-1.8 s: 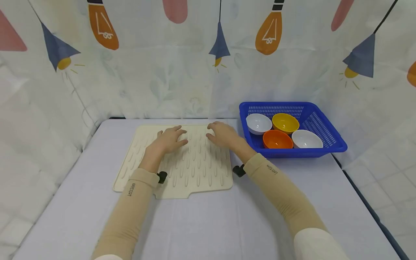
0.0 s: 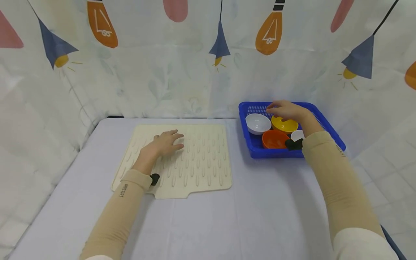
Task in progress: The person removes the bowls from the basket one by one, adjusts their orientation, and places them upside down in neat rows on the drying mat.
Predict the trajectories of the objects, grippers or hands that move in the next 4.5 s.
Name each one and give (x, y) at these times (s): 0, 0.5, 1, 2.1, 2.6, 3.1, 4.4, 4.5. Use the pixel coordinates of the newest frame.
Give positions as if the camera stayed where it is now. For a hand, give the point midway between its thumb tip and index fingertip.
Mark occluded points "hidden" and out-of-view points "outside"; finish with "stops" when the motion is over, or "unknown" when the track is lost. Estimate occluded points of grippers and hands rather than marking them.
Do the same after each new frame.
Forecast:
yellow bowl: (285, 124) (285, 124) (285, 124) (282, 124) (282, 123) (282, 122) (272, 113) (269, 113)
right hand: (261, 111) (281, 109) (289, 113) (290, 122) (290, 120) (291, 117) (279, 107) (277, 107)

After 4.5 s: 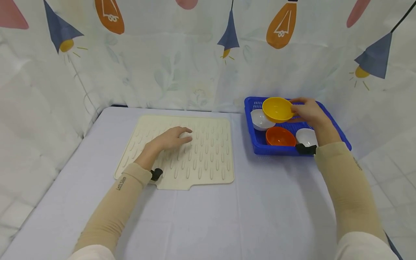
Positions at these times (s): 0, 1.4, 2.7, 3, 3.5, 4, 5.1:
yellow bowl: (278, 110) (236, 118) (213, 136) (213, 138) (212, 140) (212, 142) (210, 134)
left hand: (184, 135) (190, 127) (196, 130) (196, 131) (194, 132) (194, 134) (195, 136)
right hand: (285, 104) (240, 112) (219, 130) (217, 130) (216, 129) stops

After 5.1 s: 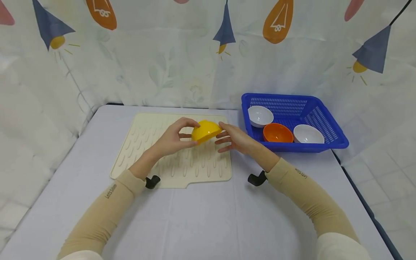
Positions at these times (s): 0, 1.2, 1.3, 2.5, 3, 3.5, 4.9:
yellow bowl: (206, 132) (210, 142) (209, 142) (208, 142) (207, 141) (204, 141) (192, 135)
left hand: (191, 135) (198, 150) (198, 151) (201, 145) (199, 143) (197, 142) (184, 136)
right hand: (210, 126) (209, 130) (209, 131) (208, 132) (206, 133) (203, 137) (188, 134)

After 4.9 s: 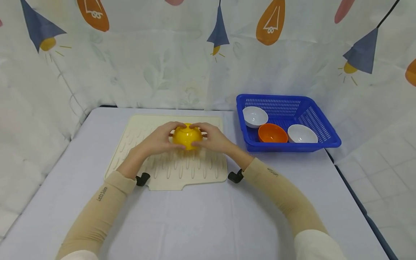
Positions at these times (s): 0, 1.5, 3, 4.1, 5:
yellow bowl: (187, 136) (169, 134) (163, 132) stops
left hand: (179, 137) (158, 135) (153, 132) (151, 130) (131, 134)
right hand: (183, 136) (163, 133) (158, 130) (174, 130) (186, 131)

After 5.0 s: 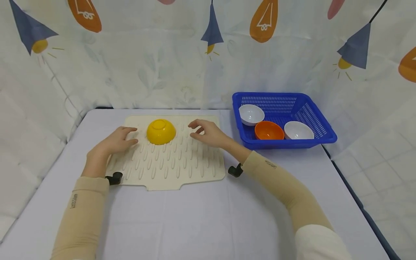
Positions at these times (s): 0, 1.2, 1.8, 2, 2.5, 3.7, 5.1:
left hand: (127, 135) (110, 145) (108, 146) (107, 147) stops
right hand: (182, 131) (202, 119) (219, 109) (225, 105) (244, 97) (253, 101) (258, 105)

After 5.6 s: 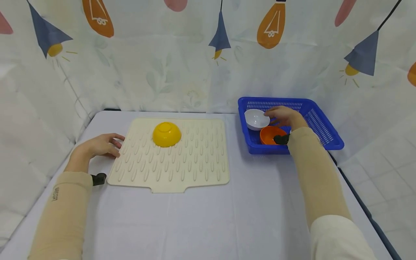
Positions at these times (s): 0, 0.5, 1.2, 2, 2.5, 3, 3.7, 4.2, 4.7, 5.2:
white bowl: (257, 120) (257, 120) (258, 118) (263, 113) (259, 111) (257, 110) (248, 112) (234, 116) (223, 123) (216, 129)
right hand: (260, 114) (261, 115) (264, 114) (268, 108) (264, 106) (260, 106) (251, 107) (239, 111) (227, 118) (219, 123)

